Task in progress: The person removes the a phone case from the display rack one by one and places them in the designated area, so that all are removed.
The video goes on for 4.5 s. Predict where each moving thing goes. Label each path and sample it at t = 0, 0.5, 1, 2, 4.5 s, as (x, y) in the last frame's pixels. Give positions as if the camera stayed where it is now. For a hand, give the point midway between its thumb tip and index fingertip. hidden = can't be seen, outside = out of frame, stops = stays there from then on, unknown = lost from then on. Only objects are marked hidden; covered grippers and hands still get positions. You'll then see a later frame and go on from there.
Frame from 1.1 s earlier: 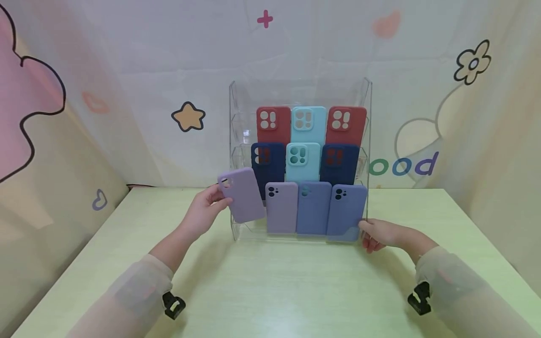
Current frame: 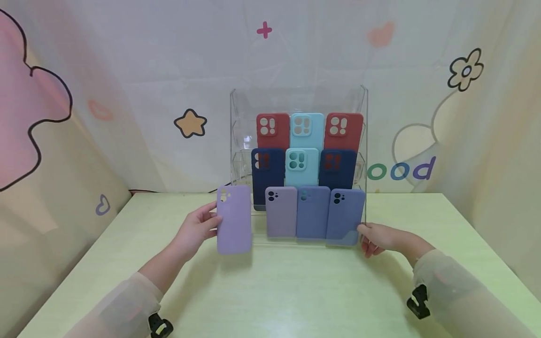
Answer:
light purple phone case: (234, 220) (213, 231) (191, 244) (159, 260) hidden
left hand: (228, 207) (207, 215) (188, 226) (159, 240) unknown

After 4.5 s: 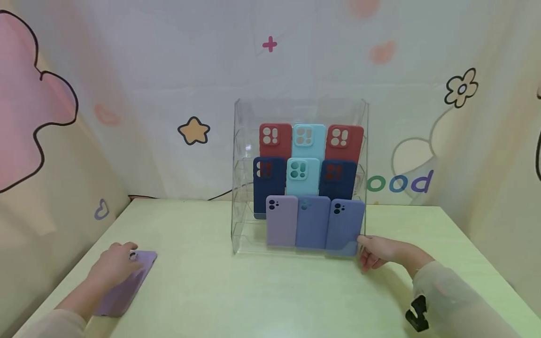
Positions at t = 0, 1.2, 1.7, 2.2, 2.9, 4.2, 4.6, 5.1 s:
light purple phone case: (281, 221) (281, 221) (281, 221) (281, 221) (272, 213) (245, 248) (234, 252) (222, 256)

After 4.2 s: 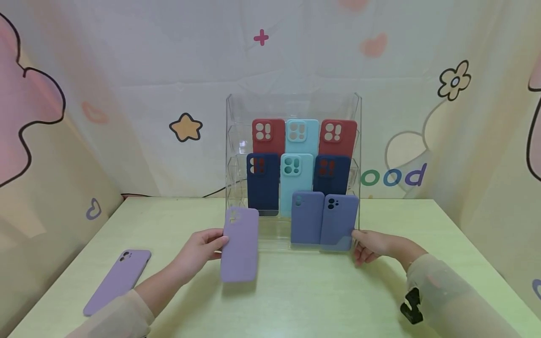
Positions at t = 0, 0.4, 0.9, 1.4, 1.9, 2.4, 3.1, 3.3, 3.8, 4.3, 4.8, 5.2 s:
light purple phone case: (240, 245) (229, 250) (217, 254) (209, 258) (199, 263) (191, 268) (182, 274) (178, 277) (170, 284) (161, 285) stops
left hand: (237, 232) (226, 235) (216, 239) (209, 242) (200, 246) (192, 251) (183, 260) (180, 260) (173, 264) (166, 266) (164, 262) (175, 269)

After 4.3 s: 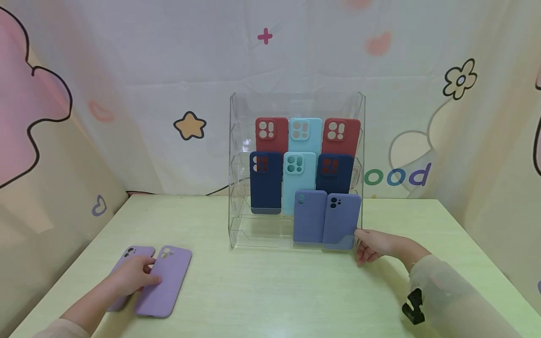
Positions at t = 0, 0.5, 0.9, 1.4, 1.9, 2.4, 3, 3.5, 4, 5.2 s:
light purple phone case: (165, 281) (162, 279) (162, 281) (163, 279) (157, 268) stops
blue-violet phone case: (309, 217) (309, 217) (309, 217) (309, 217) (309, 217) (309, 217) (309, 217) (310, 218) (306, 219) (253, 246)
left hand: (169, 262) (167, 259) (178, 266) (180, 269) (240, 244) (276, 217) (291, 208) (298, 211) (295, 219) (247, 241)

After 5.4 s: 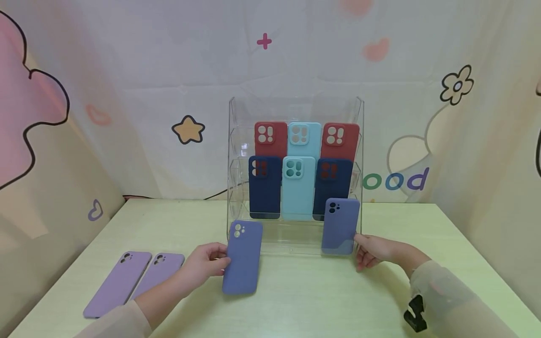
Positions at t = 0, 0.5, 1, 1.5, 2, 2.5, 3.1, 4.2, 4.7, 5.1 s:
blue-violet phone case: (243, 257) (220, 273) (205, 281) (195, 288) (192, 289) (193, 290) (192, 289) (188, 277) stops
blue-violet phone case: (341, 226) (341, 226) (341, 226) (341, 226) (341, 226) (341, 226) (341, 226) (341, 226) (340, 226) (329, 220)
left hand: (238, 251) (219, 264) (205, 271) (200, 273) (196, 276) (204, 281) (210, 286) (315, 225) (327, 220) (320, 216)

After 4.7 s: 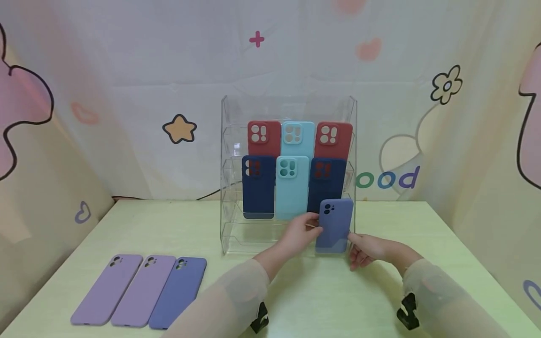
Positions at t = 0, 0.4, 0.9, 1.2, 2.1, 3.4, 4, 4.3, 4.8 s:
blue-violet phone case: (334, 225) (323, 220) (292, 233) (271, 256) (234, 279) (228, 297) (220, 293) (219, 293) (215, 295)
left hand: (321, 219) (314, 215) (284, 225) (264, 243) (230, 264) (239, 299) (233, 306) (235, 293) (249, 222)

